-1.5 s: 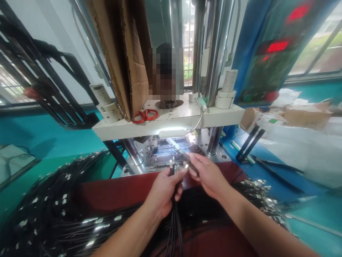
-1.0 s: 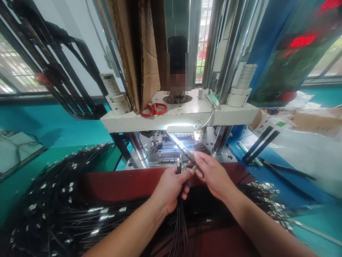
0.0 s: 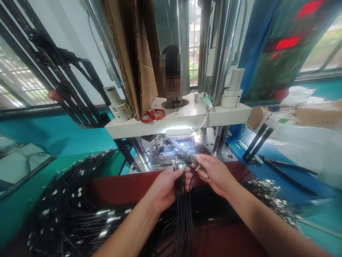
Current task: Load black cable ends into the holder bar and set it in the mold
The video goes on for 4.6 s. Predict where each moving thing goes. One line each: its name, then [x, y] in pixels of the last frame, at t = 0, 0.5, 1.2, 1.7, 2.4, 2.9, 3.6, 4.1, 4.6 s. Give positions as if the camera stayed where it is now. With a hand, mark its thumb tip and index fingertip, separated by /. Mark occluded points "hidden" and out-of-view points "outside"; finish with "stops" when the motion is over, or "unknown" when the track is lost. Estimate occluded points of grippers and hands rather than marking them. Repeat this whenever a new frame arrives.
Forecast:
metal holder bar: [185, 154] [186, 153] [185, 154] [183, 156] [183, 158] [182, 159] [180, 161] [186, 158] [184, 157]
bunch of black cables: [183, 207] [184, 205] [183, 206] [183, 208] [183, 207] [182, 207] [183, 207] [181, 202] [179, 201]
left hand: [185, 169]/[190, 169] [185, 173]/[185, 169] [190, 169]/[191, 170] [195, 171]/[191, 172] [192, 168]/[190, 173] [187, 167]/[186, 168] [191, 169]/[188, 173] [177, 163]/[178, 164] [174, 159]/[176, 162]
right hand: [196, 157]/[195, 164] [197, 156]/[194, 163] [196, 157]/[195, 165] [194, 158]/[188, 163] [192, 160]/[187, 165] [193, 159]/[191, 166] [190, 163]/[184, 167] [194, 159]/[192, 164] [194, 159]/[191, 165]

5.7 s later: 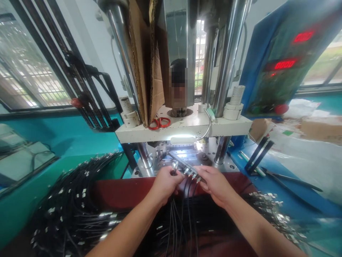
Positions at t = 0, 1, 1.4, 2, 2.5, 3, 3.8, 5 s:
left hand: [186, 176]/[181, 178] [188, 173]/[185, 177] [176, 171]/[179, 170] [184, 171]/[182, 172] [183, 172]/[180, 176] [183, 171]/[181, 175] [170, 170]/[169, 170] [175, 170]/[177, 170]

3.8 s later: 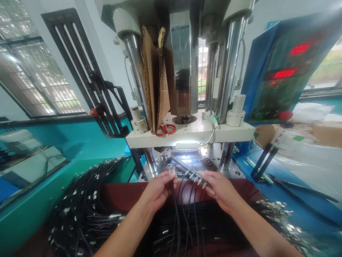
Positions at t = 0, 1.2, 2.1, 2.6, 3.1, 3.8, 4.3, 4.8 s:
metal holder bar: [190, 171] [190, 171] [190, 172] [189, 170] [188, 173] [192, 170] [190, 159] [189, 150]
bunch of black cables: [185, 216] [186, 216] [187, 217] [185, 220] [185, 212] [185, 205] [185, 195] [185, 187]
left hand: [176, 174]/[174, 174] [180, 174]/[182, 174] [181, 175]/[180, 176] [182, 175]/[181, 177] [183, 171]/[180, 176] [175, 157]/[175, 162] unknown
right hand: [200, 174]/[196, 178] [200, 175]/[195, 176] [200, 174]/[195, 176] [199, 175]/[195, 178] [200, 175]/[194, 177] [204, 167]/[205, 171] unknown

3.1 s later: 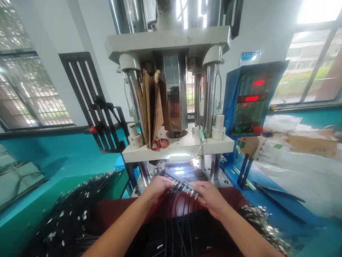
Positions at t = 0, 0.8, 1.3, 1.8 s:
metal holder bar: [182, 183] [185, 181] [183, 170] [182, 162]
bunch of black cables: [179, 223] [180, 216] [179, 206] [179, 198]
left hand: [177, 182]/[174, 188] [169, 169]/[169, 173] unknown
right hand: [192, 184]/[187, 188] [196, 177]/[196, 181] unknown

